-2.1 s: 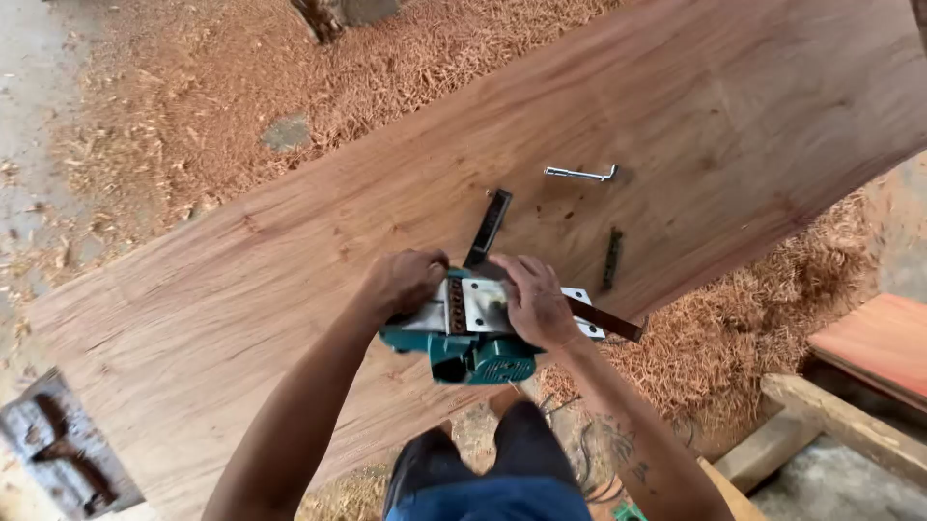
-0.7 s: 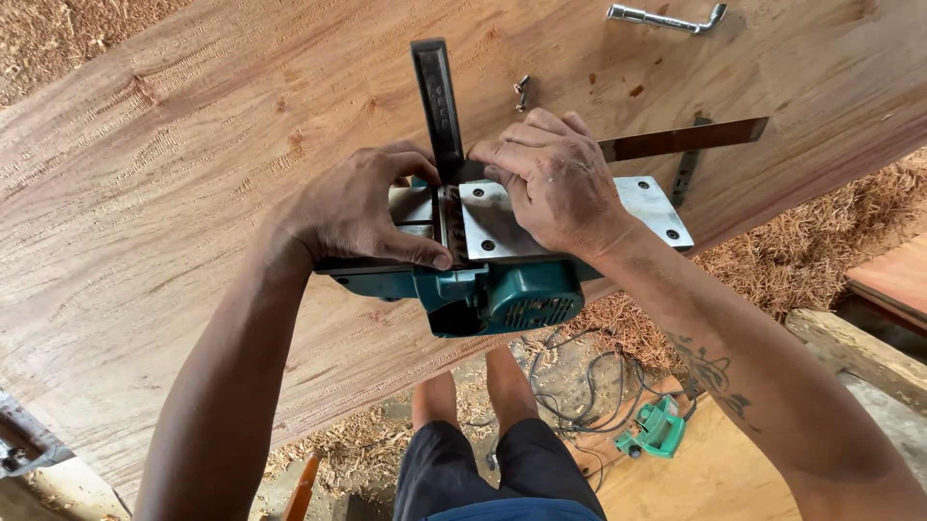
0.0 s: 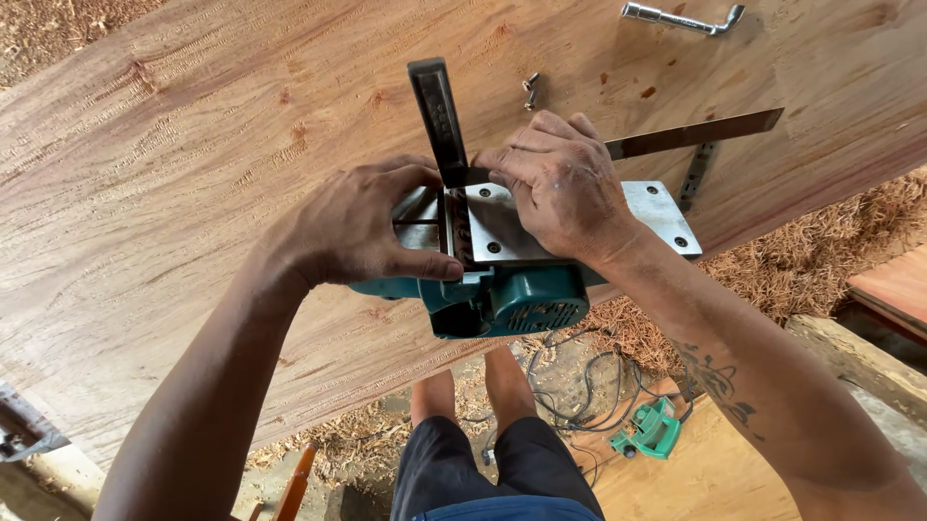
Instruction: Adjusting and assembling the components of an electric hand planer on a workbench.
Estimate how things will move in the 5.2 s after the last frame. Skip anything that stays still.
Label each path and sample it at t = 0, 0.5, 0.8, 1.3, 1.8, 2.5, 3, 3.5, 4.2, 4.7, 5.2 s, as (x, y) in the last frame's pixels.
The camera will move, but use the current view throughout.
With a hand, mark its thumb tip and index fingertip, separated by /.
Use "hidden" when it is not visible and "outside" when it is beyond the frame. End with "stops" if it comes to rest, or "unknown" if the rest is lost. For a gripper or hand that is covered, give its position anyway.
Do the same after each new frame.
teal electric hand planer with metal sole: (492, 263) (492, 262) (491, 262) (490, 262) (488, 263) (486, 269) (485, 269) (483, 268) (497, 265) (501, 274) (507, 278)
black-handled metal try square: (481, 174) (482, 173) (481, 168) (481, 169) (484, 185) (485, 247) (481, 243) (478, 247) (536, 108) (510, 117) (510, 117)
chrome L-shaped socket wrench: (684, 22) (684, 22) (684, 22) (684, 22) (684, 22) (684, 22) (684, 22) (684, 22) (684, 22) (666, 58) (454, 271)
left hand: (456, 277)/(446, 183) (451, 275)/(445, 183) (452, 275)/(437, 184) (450, 272)/(437, 186) (441, 275)/(439, 185) (438, 265)/(432, 186) (434, 265)/(432, 192) (433, 268)/(428, 185) (434, 326)/(440, 180) (438, 334)/(437, 176) (448, 336)/(428, 198)
right hand: (509, 175)/(483, 163) (512, 171)/(484, 160) (504, 165)/(487, 154) (506, 164)/(483, 150) (499, 176)/(485, 167) (504, 234)/(479, 225) (502, 232)/(478, 221) (508, 233)/(473, 224) (551, 95)/(537, 81) (666, 64)/(668, 45) (495, 256)/(499, 238)

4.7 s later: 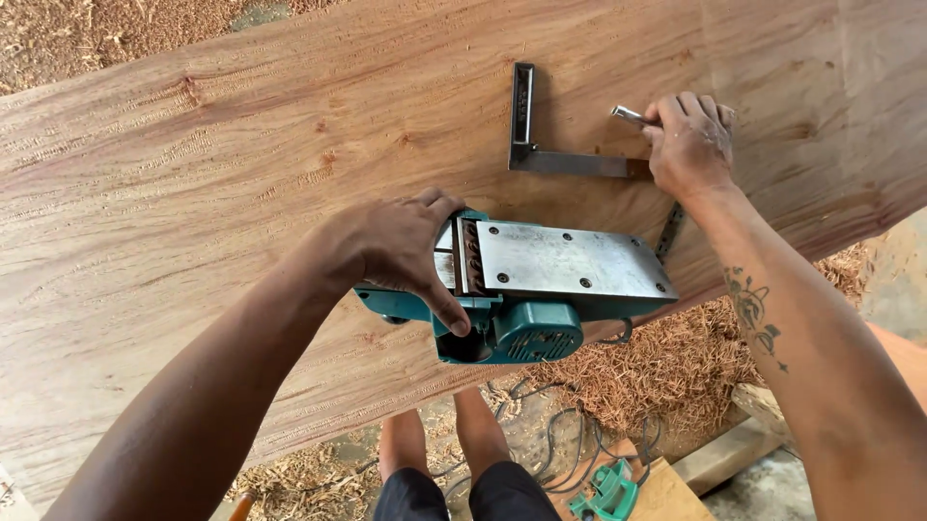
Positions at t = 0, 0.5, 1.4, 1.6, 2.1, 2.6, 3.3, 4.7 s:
black-handled metal try square: (550, 162) (550, 162) (550, 162) (550, 162) (550, 162) (550, 162) (550, 162) (511, 181)
chrome L-shaped socket wrench: (652, 124) (494, 262) (465, 263) (465, 217) (478, 208) (481, 212) (579, 95) (585, 97)
left hand: (452, 338)/(455, 201) (462, 341)/(444, 220) (466, 339)/(448, 218) (465, 338)/(450, 218) (466, 336)/(457, 218) (468, 340)/(459, 221) (476, 326)/(470, 203) (470, 314)/(455, 211)
right hand: (647, 131)/(649, 117) (514, 267)/(518, 252) (492, 250)/(511, 239) (495, 211)/(511, 206) (492, 206)/(499, 197) (491, 212)/(503, 203) (548, 177)/(556, 145) (508, 189)/(519, 175)

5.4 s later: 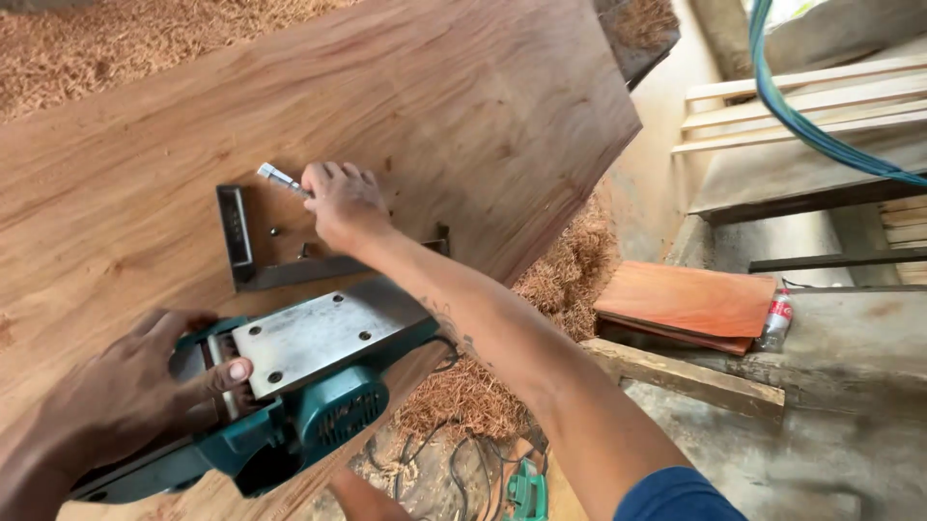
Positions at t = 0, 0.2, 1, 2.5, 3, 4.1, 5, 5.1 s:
teal electric hand planer with metal sole: (275, 391) (292, 392) (349, 353) (344, 360) (331, 360) (319, 359) stops
black-handled metal try square: (282, 274) (282, 274) (282, 274) (282, 274) (303, 261) (272, 288) (271, 309) (274, 321)
chrome L-shaped socket wrench: (301, 188) (277, 187) (241, 277) (294, 221) (300, 213) stops
left hand: (253, 364)/(204, 325) (255, 358)/(215, 331) (248, 321)/(268, 307) (289, 344)/(270, 291) (296, 386)/(261, 301) (280, 378)/(263, 297) (266, 391)/(260, 308) (267, 388)/(252, 307)
right hand: (310, 205)/(313, 183) (295, 198)/(286, 187) (286, 261)/(283, 275) (333, 272)/(333, 252) (325, 275)/(322, 251) (309, 279)/(283, 274) (297, 308)/(288, 292) (301, 323)/(293, 310)

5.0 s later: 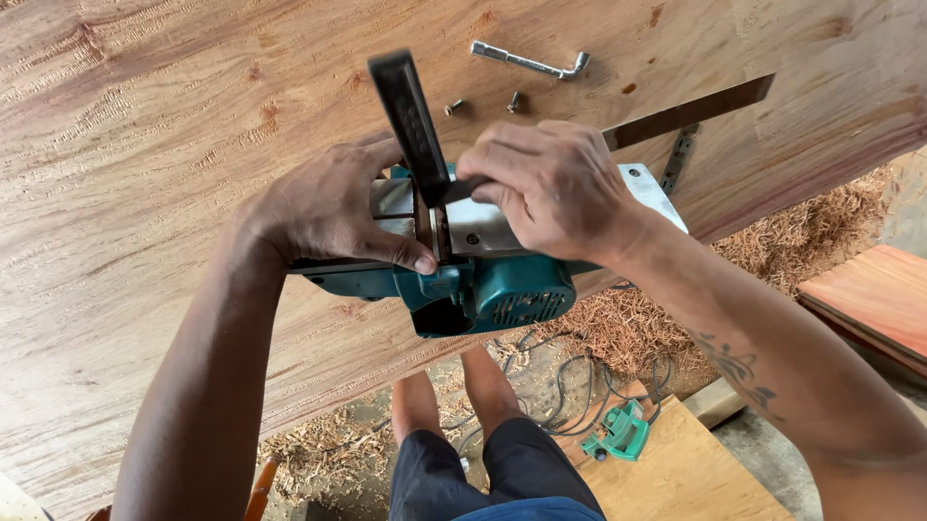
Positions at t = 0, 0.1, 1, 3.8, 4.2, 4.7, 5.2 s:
teal electric hand planer with metal sole: (478, 259) (479, 258) (470, 264) (453, 216) (438, 222) (429, 217) (423, 212)
black-handled metal try square: (459, 190) (463, 205) (467, 235) (438, 127) (440, 147) (422, 136) (416, 127)
left hand: (424, 274)/(433, 179) (424, 269)/(423, 175) (420, 272)/(414, 175) (378, 112)/(386, 106) (342, 139)/(377, 130) (333, 139)/(378, 129) (325, 129)/(361, 119)
right hand: (474, 192)/(471, 170) (476, 211)/(473, 194) (484, 231)/(470, 223) (440, 116)/(453, 107) (432, 137)/(438, 118) (418, 126)/(423, 108) (425, 118)/(429, 104)

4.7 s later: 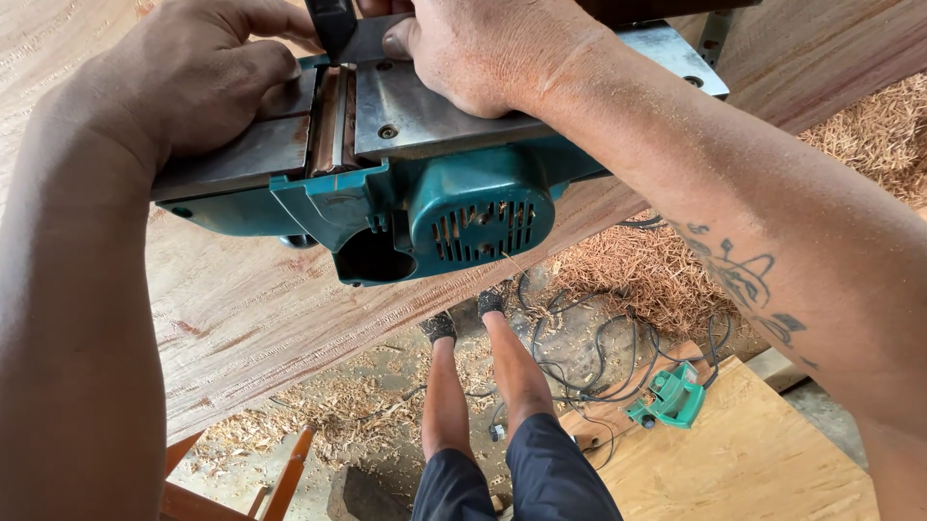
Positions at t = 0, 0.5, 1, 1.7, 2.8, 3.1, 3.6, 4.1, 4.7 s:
teal electric hand planer with metal sole: (413, 159) (405, 154) (413, 172) (425, 153) (435, 148) (435, 144) (422, 141) (415, 155) (405, 159)
black-handled metal try square: (368, 41) (361, 28) (410, 123) (394, 87) (422, 88) (418, 73) (421, 69) (431, 84) (432, 85)
left hand: (280, 68)/(337, 53) (271, 56)/(316, 42) (298, 63)/(340, 60) (318, 42)/(311, 59) (324, 25)/(332, 52) (320, 18)/(326, 43) (261, 90)/(269, 100) (243, 96)/(252, 104) (210, 71)/(221, 76)
right hand: (383, 42)/(388, 19) (389, 30)/(396, 14) (444, 106)/(438, 90) (440, 94)/(426, 66) (461, 86)/(458, 59) (474, 76)/(449, 51) (475, 69)/(450, 42) (489, 80)/(462, 58) (480, 83)/(468, 69)

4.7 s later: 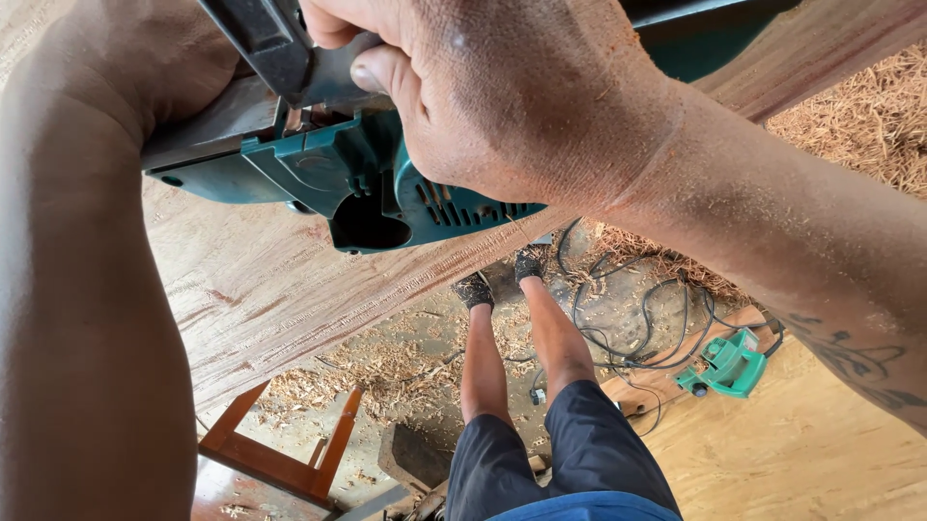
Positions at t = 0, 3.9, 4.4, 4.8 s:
black-handled metal try square: (336, 75) (343, 13) (320, 7) (312, 16)
left hand: (180, 87)/(196, 91) (228, 80)/(236, 84) (197, 70)/(206, 83) (132, 51)/(158, 30)
right hand: (394, 65)/(368, 52) (427, 19)/(423, 13) (386, 22)/(383, 22) (377, 30)/(378, 30)

